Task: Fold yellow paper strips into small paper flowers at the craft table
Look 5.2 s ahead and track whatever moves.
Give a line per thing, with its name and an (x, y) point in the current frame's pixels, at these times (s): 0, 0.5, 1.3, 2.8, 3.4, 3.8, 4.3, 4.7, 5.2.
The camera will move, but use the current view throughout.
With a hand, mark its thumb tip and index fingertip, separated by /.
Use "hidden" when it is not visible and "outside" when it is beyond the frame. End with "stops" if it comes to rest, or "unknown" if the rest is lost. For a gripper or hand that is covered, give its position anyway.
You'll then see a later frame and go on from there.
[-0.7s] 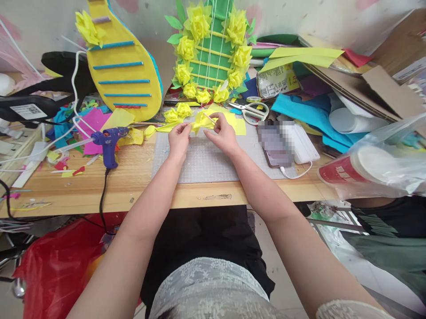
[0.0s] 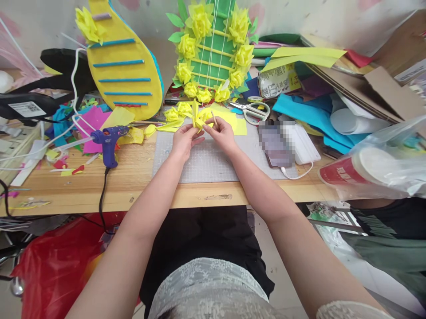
yellow paper flower in progress: (198, 118) (202, 118) (201, 118) (203, 126) (207, 129) (206, 119) (206, 117) (195, 111) (195, 112)
thin wooden stick: (214, 119) (215, 118) (216, 119) hidden hidden (212, 127) (210, 135) (202, 123) (201, 123)
left hand: (199, 127)/(198, 125) (198, 126)/(199, 125) (195, 124)/(193, 123) (202, 130)/(198, 122) (203, 129)/(199, 124) (201, 127)/(196, 126) (202, 127)/(197, 126) (194, 122)/(188, 124) (193, 122)/(187, 124)
right hand: (200, 123)/(206, 125) (200, 125)/(207, 127) (200, 123)/(209, 128) (207, 127)/(207, 133) (206, 133)/(207, 139) (200, 126)/(203, 119) (202, 119)/(205, 119) (197, 127)/(207, 131) (199, 127)/(205, 129)

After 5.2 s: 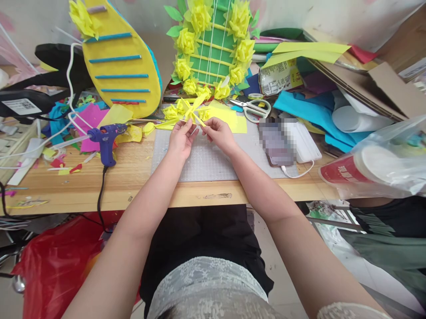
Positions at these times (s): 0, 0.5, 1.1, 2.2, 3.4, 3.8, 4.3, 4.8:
yellow paper flower in progress: (194, 110) (196, 112) (202, 113) (202, 114) (198, 116) (197, 119) (197, 120) (197, 125)
thin wooden stick: (200, 121) (201, 121) (202, 128) (200, 131) (202, 125) (198, 124) (198, 120) (197, 118)
left hand: (192, 119)/(186, 121) (191, 115)/(191, 119) (197, 119)/(192, 123) (199, 117)/(192, 123) (195, 118)/(190, 120) (194, 115)/(189, 120) (198, 126)/(192, 119) (194, 117)/(193, 120)

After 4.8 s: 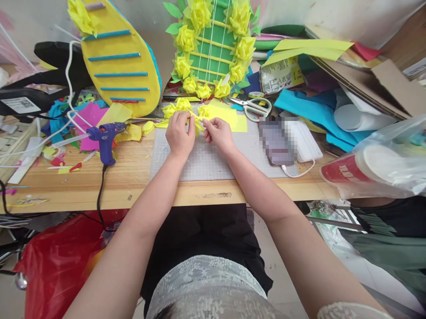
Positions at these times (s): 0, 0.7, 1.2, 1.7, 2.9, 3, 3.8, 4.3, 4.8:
yellow paper flower in progress: (197, 124) (197, 123) (193, 119) (190, 121) (191, 118) (191, 118) (190, 119) (194, 117) (196, 119)
right hand: (201, 118)/(206, 127) (200, 119)/(207, 127) (200, 121)/(206, 127) (202, 116)/(206, 127) (199, 118)/(203, 128) (200, 118)/(203, 129) (197, 122)/(201, 131) (197, 125)/(202, 131) (201, 126)/(204, 132)

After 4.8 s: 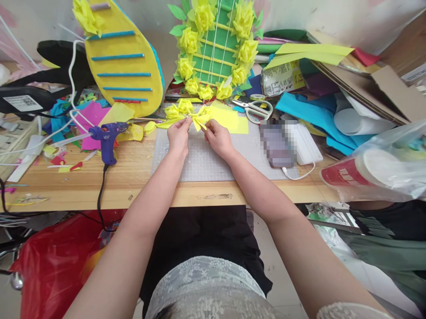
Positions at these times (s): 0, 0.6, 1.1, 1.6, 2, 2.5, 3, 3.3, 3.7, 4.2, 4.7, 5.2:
yellow paper flower in progress: (198, 120) (198, 117) (201, 118) (200, 118) (201, 116) (202, 120) (187, 114) (187, 114) (203, 124) (207, 122) stops
thin wooden stick: (200, 124) (199, 123) (198, 121) (197, 121) (200, 122) (201, 123) (201, 130) (224, 105) (211, 118) (216, 115) (215, 116) (207, 118)
left hand: (193, 114)/(191, 118) (193, 111)/(189, 122) (197, 119)/(195, 120) (197, 119)/(193, 120) (197, 118)/(195, 117) (196, 117)/(193, 117) (182, 111)/(178, 113) (179, 112)/(175, 112) (197, 121)/(195, 119) (200, 120)/(196, 123) (201, 128)/(200, 127) (203, 126)/(202, 129)
right hand: (203, 127)/(206, 133) (200, 124)/(202, 133) (201, 125)/(206, 133) (199, 126)/(205, 136) (200, 128)/(201, 131) (201, 133)/(204, 134) (204, 138)/(208, 137) (219, 118)/(219, 120) (207, 131)/(209, 129) (210, 125)/(214, 125) (212, 127)/(215, 125) (205, 127)/(206, 121)

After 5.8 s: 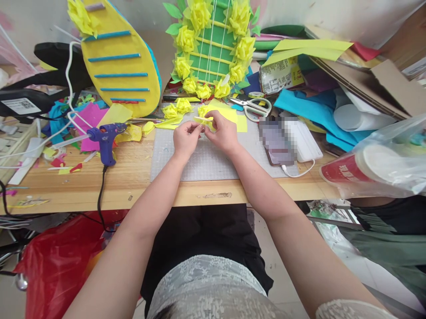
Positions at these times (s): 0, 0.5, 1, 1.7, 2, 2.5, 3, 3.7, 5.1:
yellow paper flower in progress: (205, 121) (202, 121) (201, 123) (202, 125) (201, 126) (204, 131) (207, 133) (204, 133) (205, 129)
thin wooden stick: (203, 119) (210, 115) (210, 116) (210, 118) (208, 121) (210, 118) (215, 112) (211, 115) (214, 110)
right hand: (204, 127)/(204, 120) (207, 124)/(207, 124) (207, 127)/(208, 127) (207, 129)/(208, 128) (204, 130)/(205, 130) (206, 128)/(207, 127) (208, 128)/(211, 127) (201, 130)/(207, 131) (202, 121)/(207, 123)

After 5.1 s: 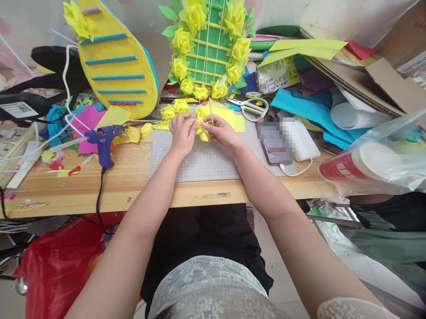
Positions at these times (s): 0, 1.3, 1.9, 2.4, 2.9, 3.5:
yellow paper flower in progress: (202, 129) (202, 125) (196, 124) (190, 130) (190, 125) (189, 118)
thin wooden stick: (211, 111) (220, 110) (208, 112) (202, 115) (199, 116) (193, 125)
left hand: (198, 121)/(197, 124) (198, 131)/(199, 133) (197, 126)/(193, 124) (182, 118)/(180, 125) (184, 125)/(179, 125) (186, 120)/(177, 120)
right hand: (199, 122)/(205, 124) (205, 114)/(214, 124) (199, 111)/(205, 126) (206, 115)/(204, 127) (206, 118)/(207, 127) (198, 125)/(200, 127)

